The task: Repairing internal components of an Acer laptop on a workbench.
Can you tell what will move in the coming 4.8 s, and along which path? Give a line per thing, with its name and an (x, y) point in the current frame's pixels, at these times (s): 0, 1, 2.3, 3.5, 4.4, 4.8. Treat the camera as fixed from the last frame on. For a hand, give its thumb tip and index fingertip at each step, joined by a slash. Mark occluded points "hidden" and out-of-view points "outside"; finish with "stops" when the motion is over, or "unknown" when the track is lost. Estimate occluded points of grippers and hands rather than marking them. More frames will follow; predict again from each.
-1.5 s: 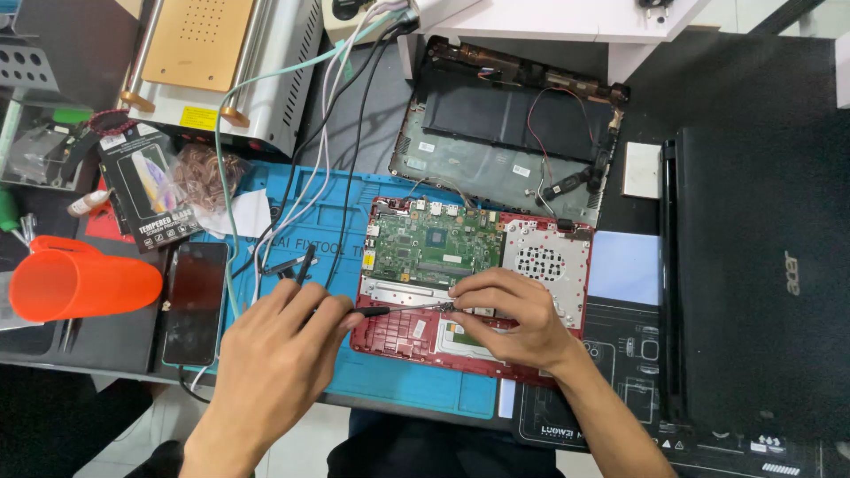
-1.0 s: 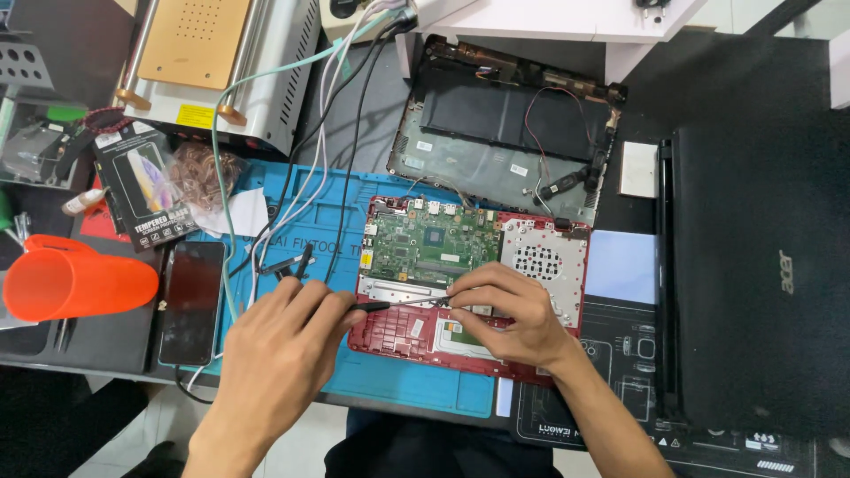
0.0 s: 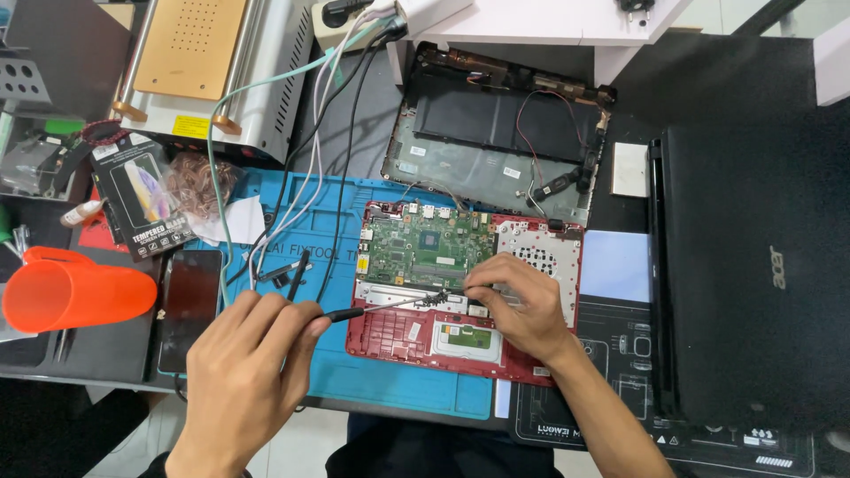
black-handled precision screwdriver: (352, 313) (354, 317) (323, 282) (334, 276) (348, 275) (354, 274)
left hand: (324, 320)/(312, 315) (331, 328)/(323, 310) (298, 305)/(292, 299) (314, 310)/(334, 278) (316, 320)/(341, 289) (309, 311)/(329, 284)
right hand: (468, 291)/(473, 284) (460, 305)/(464, 295) (451, 302)/(440, 273) stops

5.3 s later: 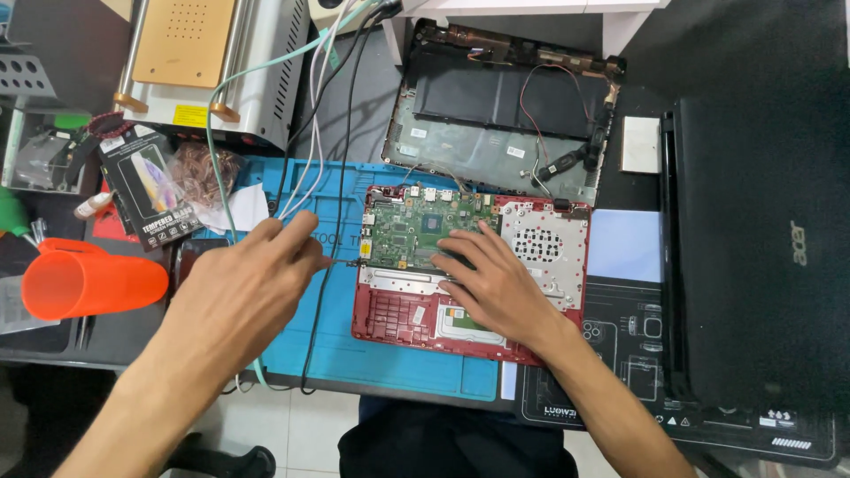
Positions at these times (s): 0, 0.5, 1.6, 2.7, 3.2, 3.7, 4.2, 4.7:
black-handled precision screwdriver: (325, 262) (315, 266) (313, 275) (284, 285) (307, 295) (333, 302) (354, 310) (357, 310)
left hand: (300, 276)/(311, 257) (307, 277)/(285, 259) (299, 293)/(299, 260) (263, 297)/(253, 297) (283, 308)/(272, 297) (311, 316)/(300, 303) (328, 327)/(324, 301) (325, 326)/(324, 303)
right hand: (447, 287)/(436, 260) (446, 290)/(436, 263) (446, 289)/(436, 264) (441, 289)/(435, 270) (438, 295)/(432, 266) (446, 286)/(436, 275) (432, 303)/(431, 275) (443, 305)/(447, 286)

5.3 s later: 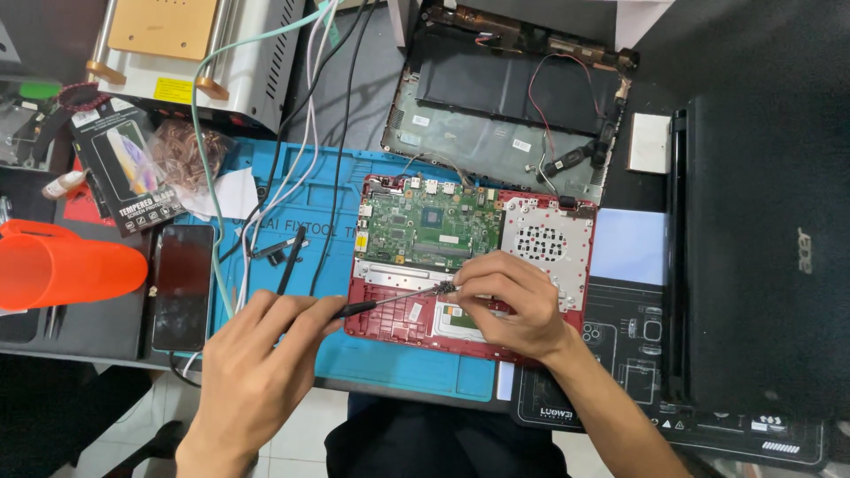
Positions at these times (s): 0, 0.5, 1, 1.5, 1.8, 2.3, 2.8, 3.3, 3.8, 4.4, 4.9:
black-handled precision screwdriver: (364, 307) (364, 308) (366, 308) (364, 307) (365, 310) (368, 310) (349, 307) (344, 307) (349, 310) (307, 266) (314, 266)
left hand: (334, 323)/(337, 295) (321, 326)/(339, 299) (322, 329)/(338, 301) (323, 328)/(337, 301) (322, 330)/(341, 301) (315, 338)/(342, 300) (318, 321)/(317, 303) (314, 320)/(313, 299) (306, 349)/(324, 308) (258, 302)/(279, 267) (272, 300)/(288, 269)
right hand: (451, 299)/(462, 291) (447, 305)/(457, 283) (454, 298)/(458, 289) (452, 290)/(455, 275) (452, 296)/(446, 279) (455, 290)/(447, 281) (466, 275)/(471, 266) (457, 279)/(458, 268) (446, 287)/(445, 276) stops

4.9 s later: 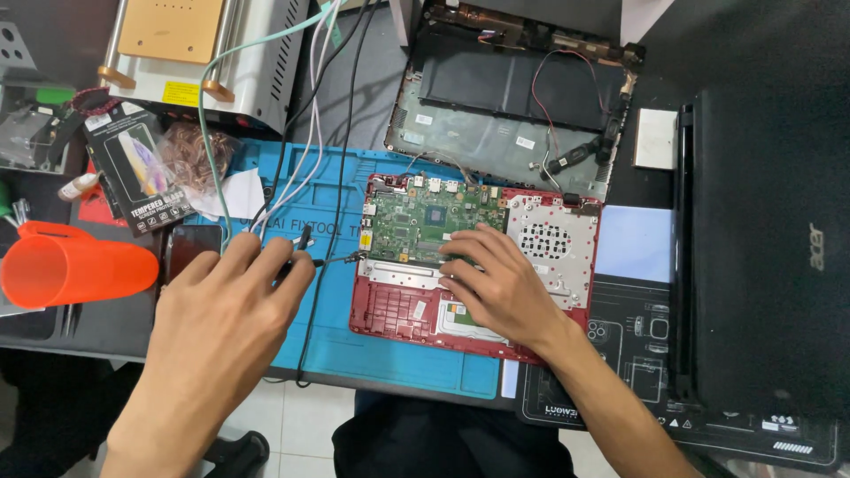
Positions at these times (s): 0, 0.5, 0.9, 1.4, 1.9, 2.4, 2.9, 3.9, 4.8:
black-handled precision screwdriver: (316, 263) (327, 262) (339, 258) (353, 254) (315, 254) (305, 260) (311, 259) (327, 254) (296, 268)
left hand: (274, 297)/(290, 267) (324, 290)/(289, 271) (317, 303)/(344, 265) (299, 298)/(317, 264) (266, 285)/(281, 247) (285, 278)/(264, 276) (292, 273)/(271, 273) (302, 273)/(293, 255) (283, 282)/(257, 287)
right hand: (447, 285)/(448, 272) (447, 284)/(446, 270) (447, 284)/(448, 270) (448, 285)/(448, 272) (447, 284)/(445, 257) stops

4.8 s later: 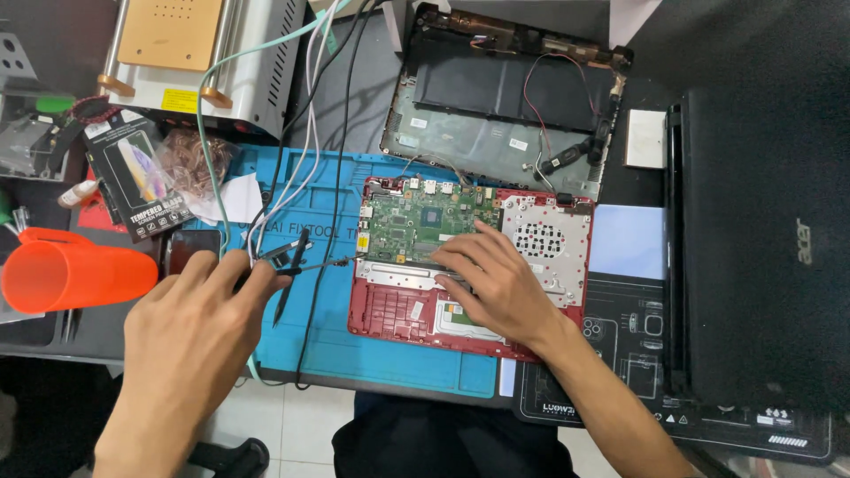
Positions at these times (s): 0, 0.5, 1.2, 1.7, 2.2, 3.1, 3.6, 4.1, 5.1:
black-handled precision screwdriver: (291, 271) (329, 295) (353, 311) (353, 307) (351, 306) (332, 308) (295, 289) (303, 274) (331, 269)
left hand: (279, 284)/(253, 289) (306, 311)/(296, 285) (316, 329)/(323, 299) (317, 326)/(322, 296) (321, 320)/(320, 294) (308, 319)/(298, 300) (269, 318)/(263, 290) (252, 311)/(275, 275) (325, 299)/(295, 275)
right hand: (440, 282)/(437, 257) (437, 293)/(434, 270) (432, 310)/(440, 284) (440, 296)/(450, 287) (450, 293)/(451, 286) (463, 272)/(464, 266) (437, 283)/(435, 239) (440, 279)/(434, 248) (443, 278)/(435, 252)

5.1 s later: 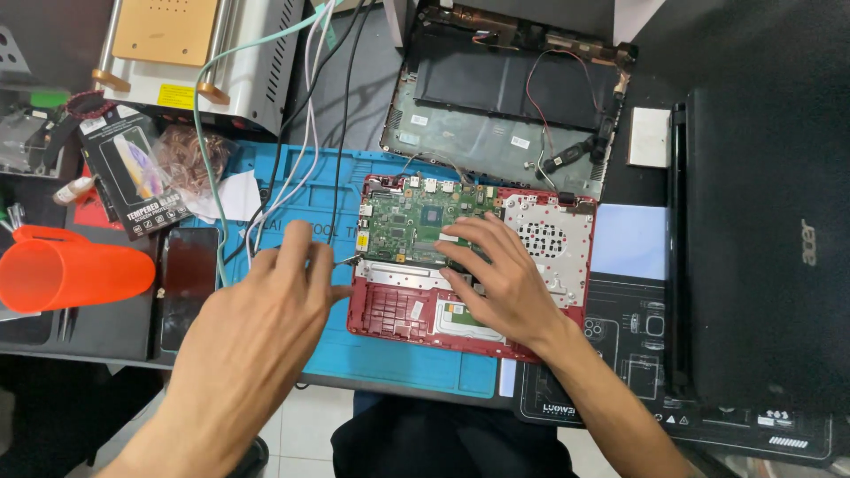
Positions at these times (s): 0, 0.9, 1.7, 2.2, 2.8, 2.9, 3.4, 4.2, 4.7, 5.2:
black-handled precision screwdriver: (333, 264) hidden (340, 294) (348, 294) (358, 298) (360, 298) (363, 296) (363, 297) (366, 298) (336, 288)
left hand: (328, 295)/(297, 271) (310, 298)/(332, 259) (308, 305)/(299, 281) (314, 310)/(316, 285) (293, 329)/(326, 291) (295, 332)/(329, 292) (298, 328)/(332, 291) (326, 313)/(331, 286) (317, 321)/(335, 290) (307, 301)/(303, 283)
right hand: (446, 274)/(440, 247) (449, 272)/(441, 247) (450, 288)/(450, 277) (437, 299)/(449, 277) (444, 288)/(449, 268) (446, 288)/(449, 270) (455, 281)/(453, 273) (454, 282)/(462, 273) (459, 278)/(458, 272) (478, 247)/(480, 240)

